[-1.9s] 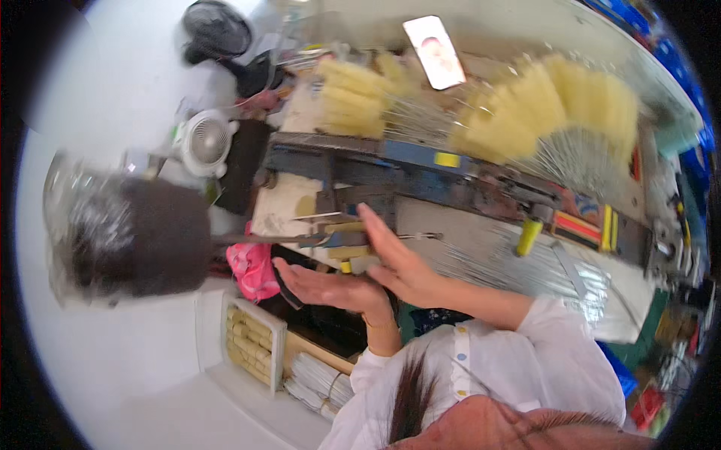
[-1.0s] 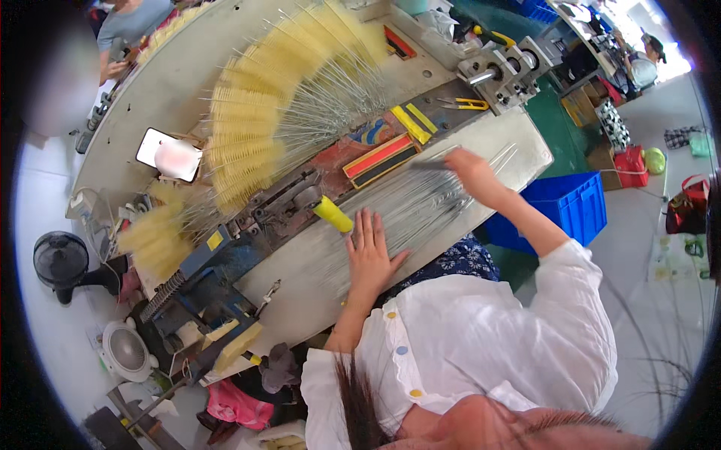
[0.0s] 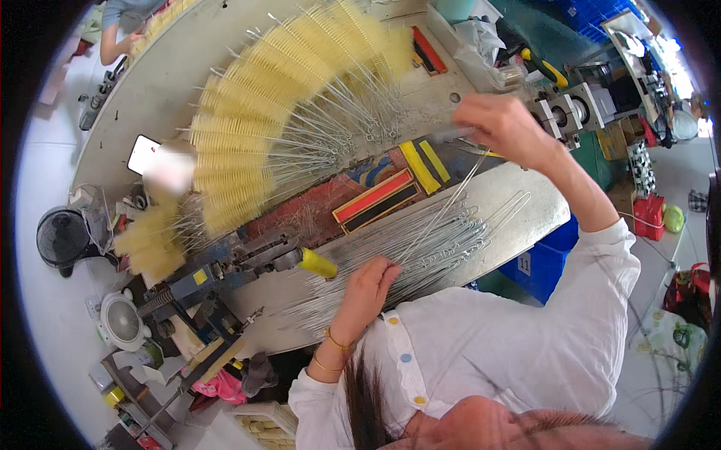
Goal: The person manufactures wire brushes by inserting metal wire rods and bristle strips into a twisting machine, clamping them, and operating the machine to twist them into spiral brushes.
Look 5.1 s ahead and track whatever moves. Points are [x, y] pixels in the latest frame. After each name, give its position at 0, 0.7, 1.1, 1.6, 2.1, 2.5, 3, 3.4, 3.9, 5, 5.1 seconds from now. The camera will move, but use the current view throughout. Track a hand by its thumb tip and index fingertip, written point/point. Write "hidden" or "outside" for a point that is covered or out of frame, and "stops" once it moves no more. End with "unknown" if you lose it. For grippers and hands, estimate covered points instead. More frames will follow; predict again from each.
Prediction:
flat metal blade: [451, 135] [322, 214] [326, 214] [404, 261] [417, 187] [396, 168] [439, 161] [407, 122] [381, 144] [402, 191] hidden
red and black wooden tray: [377, 201] [377, 201] [377, 201] [377, 201] [377, 201] [378, 200] [390, 180] [365, 162] [360, 203] [338, 210] [342, 210]
yellow clamp lever: [318, 263] [318, 263] [346, 257] [318, 259] stops
weighted bristle dispenser arm: [180, 390] [180, 390] [180, 390] [180, 390] [188, 404] [183, 399] stops
looped metal wire rod: [442, 211] [375, 191] [383, 193] [373, 196] stops
bunch of yellow bristles: hidden hidden hidden hidden hidden [260, 317] [265, 321] [351, 195] [353, 212] [340, 215] [347, 215]
left hand: [398, 271]/[390, 270] [361, 262]/[377, 266] [327, 245]/[344, 245] [329, 310]/[289, 308] [237, 393]/[235, 393] [251, 368]/[253, 363] [267, 323]/[283, 328] [359, 200]/[372, 213] [368, 233]/[385, 216] [379, 245]/[364, 193] [377, 246]/[362, 194]
right hand: [467, 133]/[462, 120] [321, 222]/[316, 221] [328, 223]/[322, 221] [426, 246]/[406, 242] [430, 182]/[408, 172] [422, 169]/[409, 161] [466, 171]/[447, 152] [418, 137]/[421, 135] [401, 164]/[394, 163] [402, 207]/[370, 198] [417, 204]/[385, 194]

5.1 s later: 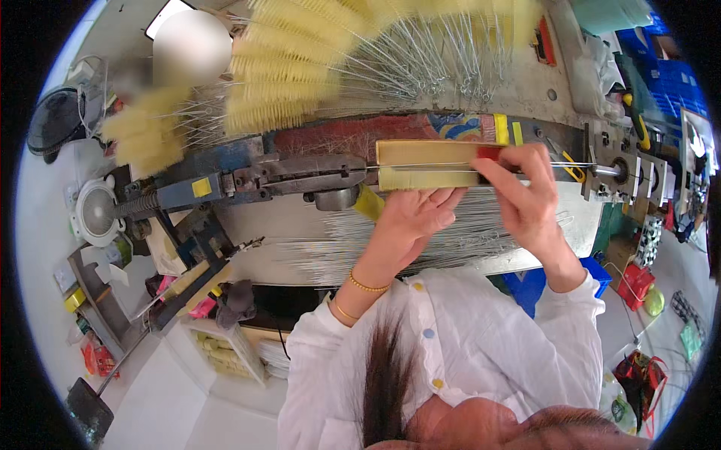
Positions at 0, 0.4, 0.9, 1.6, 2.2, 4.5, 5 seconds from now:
flat metal blade: hidden hidden hidden hidden [494, 165] [513, 200] [557, 119]
red and black wooden tray: [442, 165] [440, 163] [435, 165] [437, 163] [438, 159] [466, 143] [466, 143]
looped metal wire rod: hidden hidden hidden hidden hidden [481, 205] [522, 176]
bunch of yellow bristles: [427, 166] [436, 164] [440, 166] [442, 166] [442, 163] hidden hidden
left hand: [452, 219]/[449, 149] [457, 215]/[448, 146] [452, 219]/[438, 151] [447, 219]/[436, 149] [396, 150]/[406, 116] [437, 216]/[432, 208] [458, 207]/[461, 195]
right hand: [500, 187]/[482, 163] [507, 177]/[494, 154] [518, 171]/[511, 150] [517, 177]/[507, 155] [517, 251]/[515, 198] [511, 214]/[512, 209] [584, 138]/[584, 138]

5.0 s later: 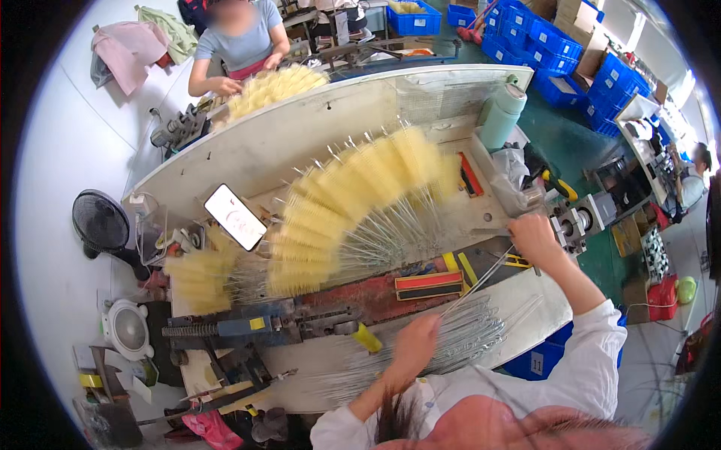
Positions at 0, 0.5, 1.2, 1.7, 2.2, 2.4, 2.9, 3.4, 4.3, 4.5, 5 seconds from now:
flat metal blade: [491, 232] [393, 298] [362, 322] [445, 268] [443, 270] [444, 267] [461, 265] [446, 269] [437, 281] [431, 277] [439, 286]
red and black wooden tray: [429, 286] [429, 286] [429, 286] [441, 280] [438, 279] [440, 279] [441, 269] [418, 250] [413, 293] stops
weighted bristle dispenser arm: [186, 414] [186, 414] [186, 414] [186, 414] [180, 433] [185, 416] stops
looped metal wire rod: [475, 286] [431, 284] [437, 283] stops
bunch of yellow bristles: hidden hidden hidden hidden hidden [289, 375] [285, 381] [399, 288] [403, 295] stops
left hand: [436, 326]/[436, 317] [374, 329]/[377, 326] [388, 330]/[383, 322] [275, 404]/[247, 414] [219, 437]/[218, 438] [260, 425]/[257, 420] [286, 381]/[301, 388] [403, 297]/[417, 303] [419, 317]/[419, 285] [423, 320]/[414, 285] [424, 320]/[416, 284]
right hand: [516, 233]/[516, 232] [417, 297]/[408, 291] [392, 305]/[370, 297] [468, 270]/[460, 258] [468, 272]/[458, 261] [470, 272]/[460, 261] [485, 273]/[473, 259] [460, 266]/[447, 258] [446, 283]/[436, 273] [456, 275]/[448, 265] [451, 295]/[430, 283]

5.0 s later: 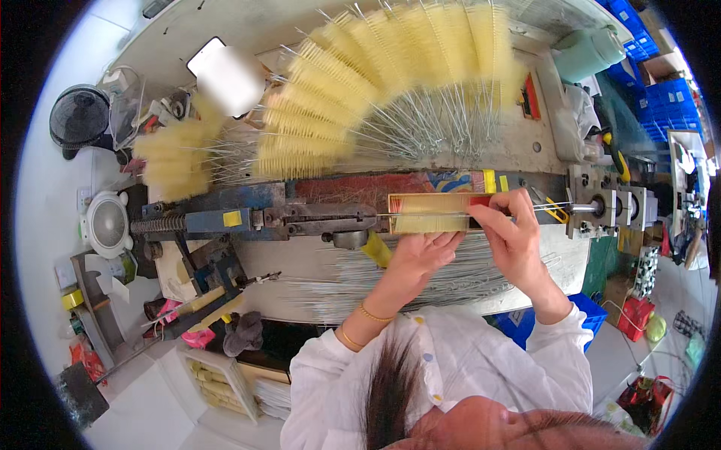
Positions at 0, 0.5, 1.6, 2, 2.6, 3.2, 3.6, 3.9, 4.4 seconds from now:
flat metal blade: [479, 215] [457, 215] hidden hidden [482, 217] [486, 279] [435, 255] [448, 205] [463, 130]
yellow clamp lever: [376, 250] [376, 250] [376, 250] [376, 250] [376, 250] [376, 250] [419, 252] [362, 254] [362, 254]
looped metal wire rod: [471, 211] [471, 211] [471, 211] [471, 211] [471, 211] [471, 211] [471, 211] [471, 211] [481, 90]
bunch of yellow bristles: [430, 215] [424, 214] [447, 211] [442, 212] [442, 213] [484, 205] [484, 205] [484, 205] [503, 46]
left hand: [452, 253]/[449, 201] [439, 250]/[437, 193] [392, 224]/[430, 189] unknown
right hand: [488, 230]/[471, 209] [480, 229]/[463, 210] [497, 220]/[483, 206] [500, 225]/[489, 210] [503, 283]/[501, 237] [479, 273]/[483, 261] [424, 275]/[418, 243] [425, 265]/[422, 238] [504, 156]/[502, 146]

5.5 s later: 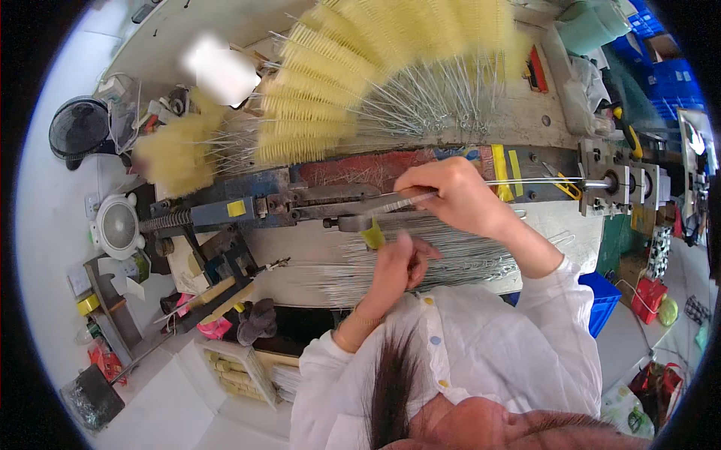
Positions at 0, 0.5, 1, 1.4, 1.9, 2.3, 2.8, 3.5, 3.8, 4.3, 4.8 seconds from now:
flat metal blade: [389, 209] [427, 289] [476, 217] [486, 192] [519, 166] [488, 199] [480, 133] [471, 190] [473, 189] [484, 191] [495, 194]
red and black wooden tray: [453, 189] [453, 189] [453, 189] [463, 198] [480, 166] [462, 183] [451, 187] stops
yellow clamp lever: [373, 234] [390, 227] stops
bunch of yellow bristles: hidden hidden hidden [276, 265] [419, 236] [436, 182] [433, 190] [437, 191] [444, 192] [448, 193] [451, 191]
left hand: [404, 250]/[409, 256] [387, 240]/[379, 221] [203, 333]/[200, 335] [267, 283]/[277, 277] [410, 247]/[404, 252] [437, 192]/[456, 198] [465, 233]/[471, 198] [457, 235]/[455, 178] [456, 237]/[455, 179] [453, 239]/[451, 177] [435, 235]/[450, 179]
right hand: [420, 198]/[408, 187] [440, 232]/[421, 217] [497, 220]/[488, 204] [517, 203]/[504, 184] [536, 175]/[536, 168] [513, 189]/[499, 174] [506, 165]/[501, 145] [496, 206]/[480, 183] [493, 203]/[477, 184] [509, 206]/[491, 185] [513, 211]/[497, 192]

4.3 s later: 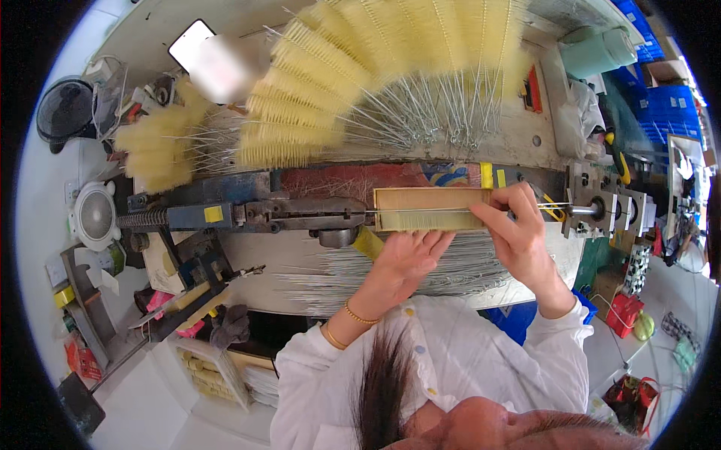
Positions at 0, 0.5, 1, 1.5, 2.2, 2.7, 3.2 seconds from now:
flat metal blade: [467, 212] [478, 215] [488, 218] [526, 202] [488, 225] [463, 238] [474, 99]
red and black wooden tray: [431, 209] [432, 209] [432, 207] [437, 214] [450, 203] stops
yellow clamp lever: [368, 243] [368, 243] [368, 243] [368, 243] [394, 241] [363, 243] [363, 243]
looped metal wire rod: [469, 208] [469, 208] [469, 208] [469, 208] [469, 208] [479, 195] [478, 65]
bunch of yellow bristles: [429, 211] [432, 210] [432, 208] [440, 205] [440, 205] [438, 192] [474, 17]
left hand: [434, 263]/[433, 195] [415, 258]/[432, 198] [399, 203]/[412, 171] [420, 218]/[427, 195] [367, 253]/[362, 243] [417, 266]/[422, 255] [425, 253]/[424, 246]
right hand: [491, 227]/[475, 207] [495, 233]/[481, 215] [512, 268]/[514, 236] [532, 246]/[541, 216] [401, 242]/[394, 229] [463, 222]/[464, 197] [506, 128]/[508, 113]

